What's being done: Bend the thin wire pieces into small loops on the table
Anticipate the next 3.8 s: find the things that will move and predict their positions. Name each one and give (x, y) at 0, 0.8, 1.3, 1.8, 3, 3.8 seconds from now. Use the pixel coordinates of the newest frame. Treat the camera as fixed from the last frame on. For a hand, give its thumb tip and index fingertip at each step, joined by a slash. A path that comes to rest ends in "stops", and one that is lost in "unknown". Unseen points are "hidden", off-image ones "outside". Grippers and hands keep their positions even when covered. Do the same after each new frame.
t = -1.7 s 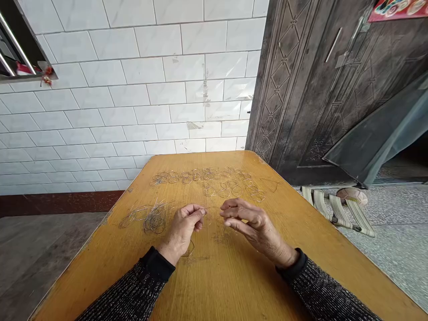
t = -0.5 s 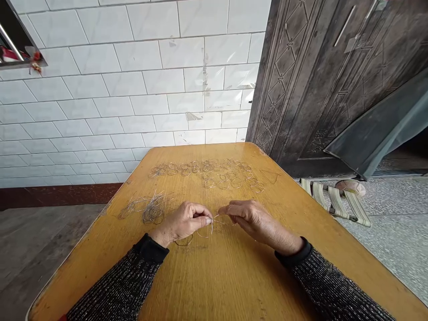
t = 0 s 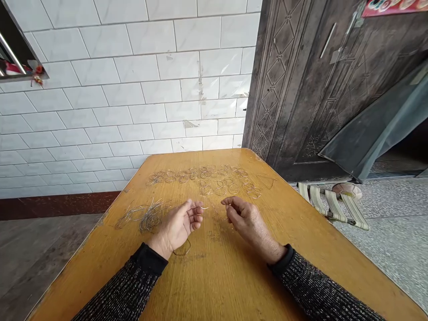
thin silvery wire piece: (211, 207) (207, 200) (204, 199) (209, 206) (213, 217) (203, 209)
left hand: (195, 201)/(202, 206) (209, 208)/(207, 210) (208, 212)/(206, 214) (213, 219)/(210, 223) (213, 220)/(213, 225) (206, 210)/(205, 214)
right hand: (229, 208)/(222, 206) (218, 206)/(220, 206) (216, 208)/(221, 213) (221, 222)/(216, 217) (224, 224)/(216, 226) (209, 223)/(215, 230)

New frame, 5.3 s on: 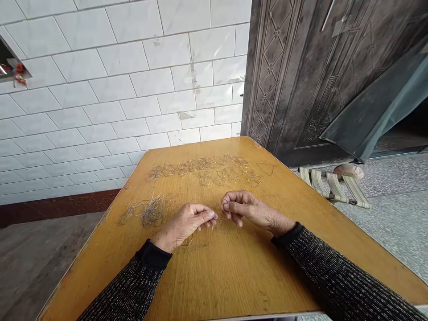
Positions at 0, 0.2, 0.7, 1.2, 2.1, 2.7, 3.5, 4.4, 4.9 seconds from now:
thin silvery wire piece: (215, 217) (215, 223) (211, 215) (212, 216) (214, 216) (213, 212) (211, 208) (235, 197) (236, 195)
left hand: (215, 212)/(218, 224) (216, 218)/(218, 225) (210, 209)/(207, 208) (211, 208)/(208, 209) (211, 207)/(209, 209) (208, 202)/(206, 205) (192, 191)/(200, 197) (195, 196)/(196, 195) (199, 199)/(200, 197)
right hand: (223, 207)/(227, 214) (221, 204)/(225, 214) (214, 204)/(218, 215) (209, 214)/(215, 212) (213, 211)/(217, 211) (213, 202)/(217, 211) (212, 211)/(221, 220) (241, 197)/(238, 198) (242, 185)/(238, 186)

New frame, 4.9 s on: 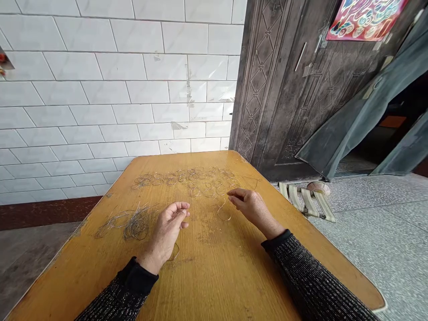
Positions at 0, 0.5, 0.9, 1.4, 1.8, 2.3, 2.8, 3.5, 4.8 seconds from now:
thin curled wire piece: (173, 251) (173, 251) (173, 251) (173, 251) (173, 251) (173, 251) (169, 250) (185, 237) (199, 219)
left hand: (188, 210)/(189, 208) (189, 212)/(190, 209) (189, 213)/(191, 211) (190, 213)/(191, 212) (188, 212)/(190, 213) (181, 206)/(181, 205) (171, 227)/(176, 232) (185, 221)/(189, 222) (198, 218)/(198, 230)
right hand: (230, 198)/(226, 198) (221, 217)/(213, 200) (218, 219)/(213, 201) (218, 217)/(213, 203) (220, 214)/(215, 204) (223, 211)/(219, 200) (221, 216)/(218, 217) (202, 222)/(204, 230) (201, 220)/(202, 224)

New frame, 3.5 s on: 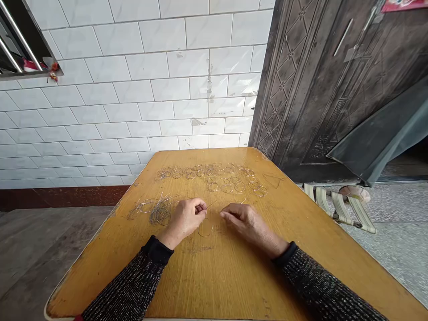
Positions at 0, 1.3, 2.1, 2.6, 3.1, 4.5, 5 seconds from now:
thin curled wire piece: (205, 226) (219, 211) (223, 212) (224, 206) (224, 203) (222, 207) (231, 214)
left hand: (204, 212)/(209, 213) (218, 209)/(217, 221) (214, 204)/(217, 205) (212, 201)/(214, 201) (210, 200)/(210, 200) (217, 205)/(218, 205) (222, 212)/(225, 213)
right hand: (221, 214)/(223, 222) (221, 212)/(221, 216) (232, 199)/(228, 201) (238, 198)/(234, 200) (239, 196)/(238, 197) (228, 208)/(225, 211) (226, 210)/(229, 216)

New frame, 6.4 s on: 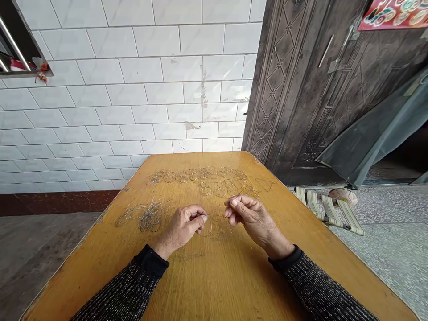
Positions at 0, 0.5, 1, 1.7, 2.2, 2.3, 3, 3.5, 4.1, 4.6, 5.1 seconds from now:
thin curled wire piece: (213, 223) (216, 224) (216, 226) (222, 203) (210, 212) (210, 212) (215, 216) (215, 215) (215, 215) (210, 211) (205, 215)
left hand: (208, 218)/(207, 222) (211, 222)/(211, 226) (212, 225)/(209, 230) (199, 207)/(205, 212) (204, 207)/(203, 207) (204, 208)/(203, 206) (213, 215)/(208, 217) (216, 219)/(213, 222) (218, 220)/(217, 229) (207, 210)/(208, 218) (208, 211)/(208, 216)
right hand: (231, 201)/(226, 208) (233, 196)/(224, 207) (230, 197)/(224, 211) (237, 193)/(227, 195) (224, 203)/(216, 209) (225, 202)/(217, 208) (221, 210)/(216, 210) (224, 220)/(216, 220) (223, 222)/(219, 222) (213, 216)/(211, 210) (216, 219)/(207, 215)

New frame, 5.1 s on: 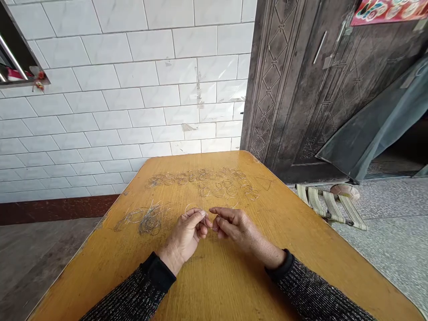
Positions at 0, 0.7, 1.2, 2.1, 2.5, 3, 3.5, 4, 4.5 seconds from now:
thin curled wire piece: (203, 217) (206, 236) (207, 210) (211, 217) (212, 218) (214, 223) (214, 220) (218, 222) (221, 230)
left hand: (207, 212)/(206, 218) (211, 221)/(210, 229) (204, 212)/(204, 214) (210, 218)/(211, 227) (212, 220)/(211, 228) (210, 218)/(209, 224) (213, 219)/(211, 226) (215, 221)/(211, 226) (208, 217)/(205, 222)
right hand: (215, 220)/(206, 217) (220, 217)/(211, 216) (214, 214)/(213, 219) (214, 222)/(216, 228) (212, 221)/(212, 225) (212, 219)/(215, 225) (212, 220)/(215, 229) (213, 222)/(218, 228) (219, 232)/(220, 234)

